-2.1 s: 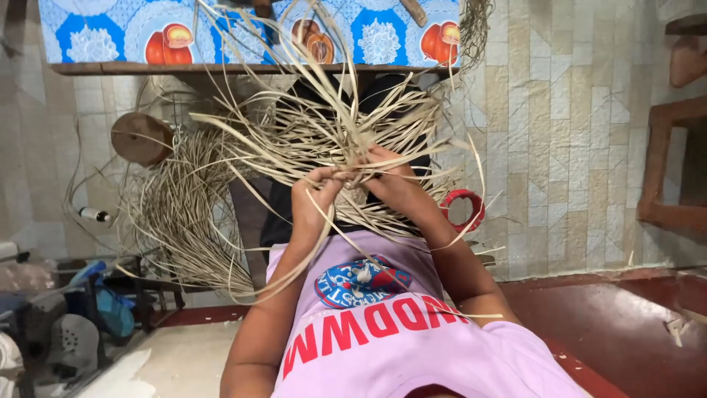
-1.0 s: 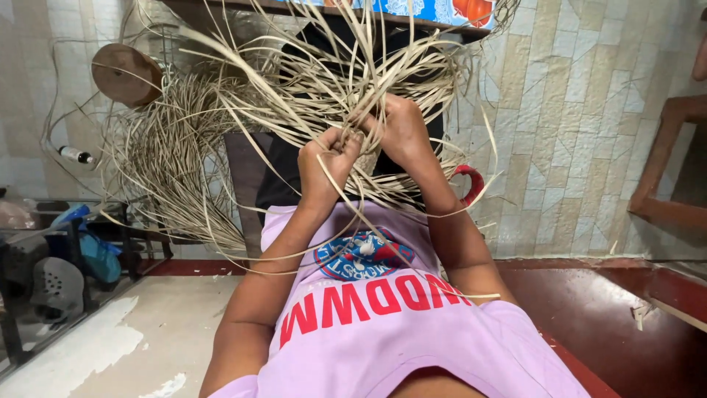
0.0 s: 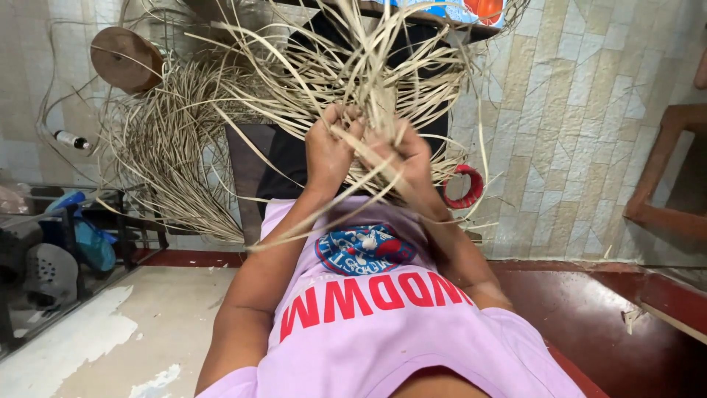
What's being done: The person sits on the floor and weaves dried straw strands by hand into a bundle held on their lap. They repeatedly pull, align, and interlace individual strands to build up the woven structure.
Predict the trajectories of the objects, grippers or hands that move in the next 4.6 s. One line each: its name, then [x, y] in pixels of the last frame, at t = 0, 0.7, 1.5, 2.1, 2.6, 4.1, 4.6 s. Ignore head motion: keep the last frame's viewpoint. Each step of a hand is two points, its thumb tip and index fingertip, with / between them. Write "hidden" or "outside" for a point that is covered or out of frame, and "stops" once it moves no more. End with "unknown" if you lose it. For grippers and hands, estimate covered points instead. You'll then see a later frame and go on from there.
partly woven straw bundle: [367, 122] [370, 120] [374, 112] [386, 101] [378, 105] [378, 111] [377, 111]
left hand: [363, 121]/[359, 117] [209, 69]/[219, 80] [358, 116]/[349, 154] [393, 100]/[382, 117] [369, 110]/[361, 117] [373, 120]/[358, 124] [375, 123]/[364, 123]
right hand: [371, 144]/[378, 139] [518, 178]/[550, 172] [406, 117]/[422, 126] [403, 122]/[425, 129] [405, 135]/[420, 144] [378, 110]/[375, 105] [372, 119]/[375, 117]

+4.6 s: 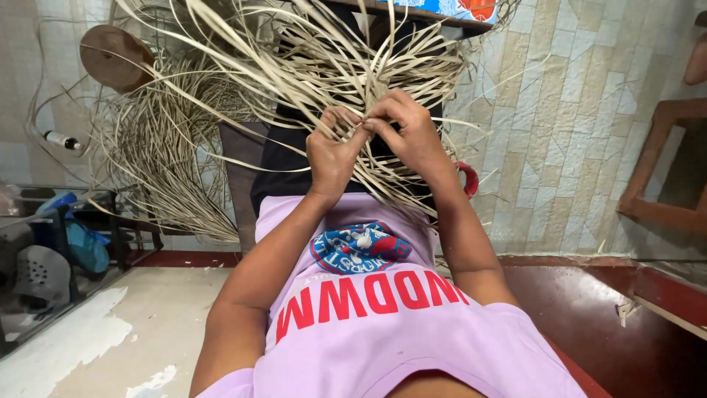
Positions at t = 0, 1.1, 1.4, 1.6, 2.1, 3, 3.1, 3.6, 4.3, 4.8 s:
partly woven straw bundle: [370, 111] [371, 116] [366, 117] [365, 118] [368, 117] [359, 116] [360, 116] [356, 118] [360, 121] [366, 115]
left hand: [368, 122]/[357, 123] [370, 140]/[360, 109] [352, 180]/[334, 199] [336, 132]/[326, 132] [336, 131]/[334, 135] [333, 130]/[334, 132] [336, 132]/[338, 134] [345, 145]/[345, 144] [336, 143]/[343, 141] [344, 144]/[350, 136]
right hand: [365, 118]/[368, 116] [346, 165]/[372, 105] [345, 158]/[363, 103] [345, 158]/[360, 107] [384, 119]/[385, 95] [352, 141]/[343, 125] [349, 145]/[341, 135] [350, 142]/[351, 133] [353, 161]/[347, 155] [352, 150]/[345, 138]

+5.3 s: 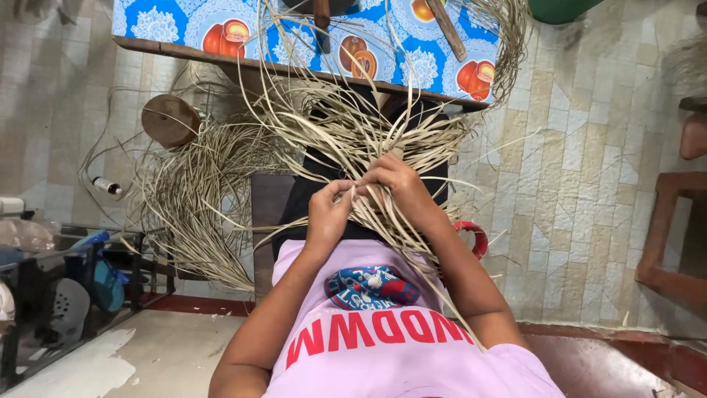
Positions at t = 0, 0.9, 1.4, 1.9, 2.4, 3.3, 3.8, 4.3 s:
left hand: [354, 191]/[359, 185] [361, 196]/[365, 188] [366, 188]/[365, 183] [363, 187]/[366, 177] [362, 188]/[366, 184] [364, 178]/[364, 174] [368, 184]/[370, 175] [371, 175]/[373, 169]
right hand: [360, 182]/[361, 187] [371, 180]/[365, 178] [376, 196]/[376, 198] [372, 172]/[367, 171] [379, 189]/[378, 190] [385, 186]/[375, 187] [374, 165]/[375, 163] [382, 179]/[383, 177]

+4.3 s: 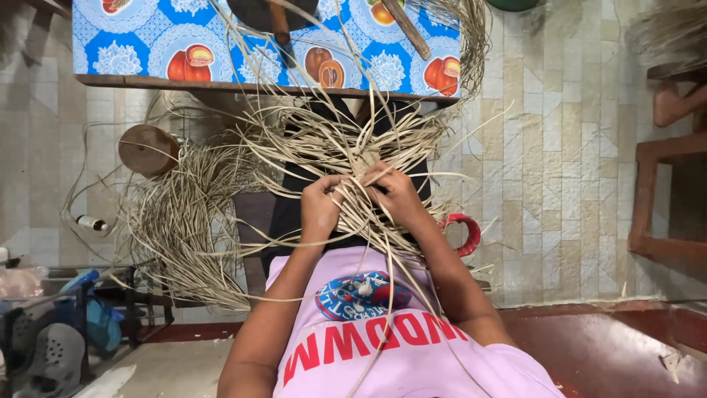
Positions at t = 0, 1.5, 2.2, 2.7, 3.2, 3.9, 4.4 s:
left hand: [350, 183]/[351, 177] [352, 184]/[357, 172] [350, 179]/[351, 177] [346, 184]/[342, 184] [333, 188]/[344, 172] [327, 161]/[323, 155] [261, 158]/[287, 167]
right hand: [360, 186]/[361, 183] [360, 172]/[362, 167] [347, 205]/[357, 186] [549, 193]/[553, 158] unknown

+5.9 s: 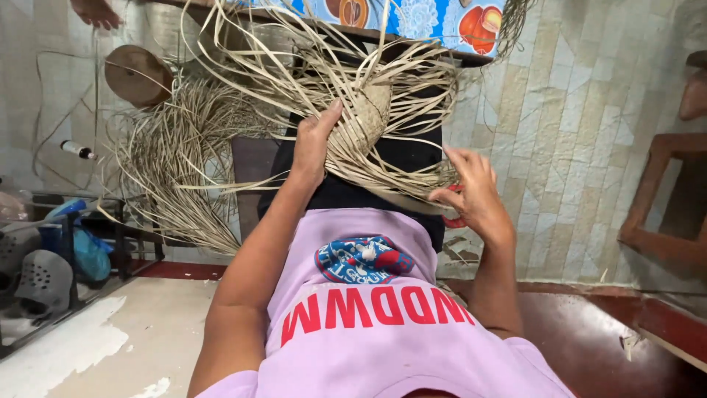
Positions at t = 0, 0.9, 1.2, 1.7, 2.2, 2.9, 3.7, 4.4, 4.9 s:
partly woven straw bundle: [367, 117] [363, 129] [360, 129] [360, 128] [358, 129] [360, 120] [360, 123] [360, 130] [359, 135]
left hand: [344, 99]/[344, 122] [345, 139]/[342, 147] [337, 130]/[335, 150] [335, 131]/[334, 145] [336, 123]/[334, 146] [354, 134]/[346, 131] [363, 131]/[354, 122] [337, 142]/[330, 144] [334, 146]/[332, 150]
right hand: [427, 197]/[441, 149] [362, 146]/[368, 130] [369, 154]/[366, 119] [383, 148]/[378, 143] [357, 143]/[359, 138] [359, 130]/[355, 122] [326, 201]/[345, 136] [339, 168]/[359, 123] [373, 146]/[379, 110]

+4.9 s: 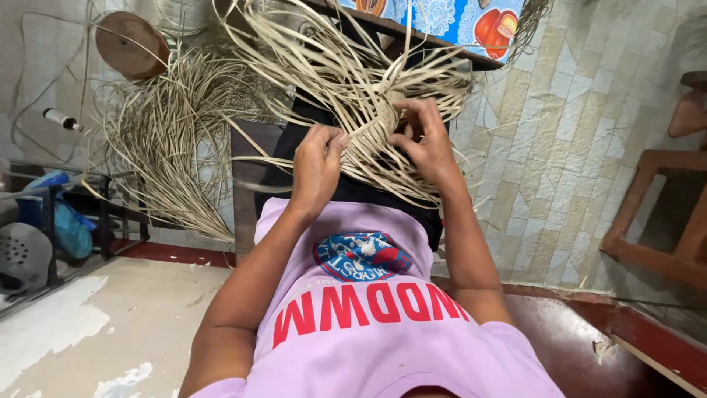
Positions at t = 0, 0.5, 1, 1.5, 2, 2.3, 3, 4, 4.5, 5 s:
left hand: [347, 136]/[345, 139] [349, 145]/[348, 149] [354, 146]/[356, 148] [350, 151]/[357, 149] [352, 147]/[354, 140] [353, 149]/[355, 148] [359, 147]/[358, 153] [360, 143]/[361, 139] [360, 136]/[358, 137] [356, 134]/[355, 130]
right hand: [386, 138]/[396, 102] [510, 166]/[521, 151] [368, 156]/[362, 137] [359, 167]/[356, 163] [352, 143]/[358, 139] [368, 155]/[360, 156] [390, 172]/[366, 157] [361, 122]/[361, 122] [377, 137]/[369, 145] [369, 129]/[371, 127]

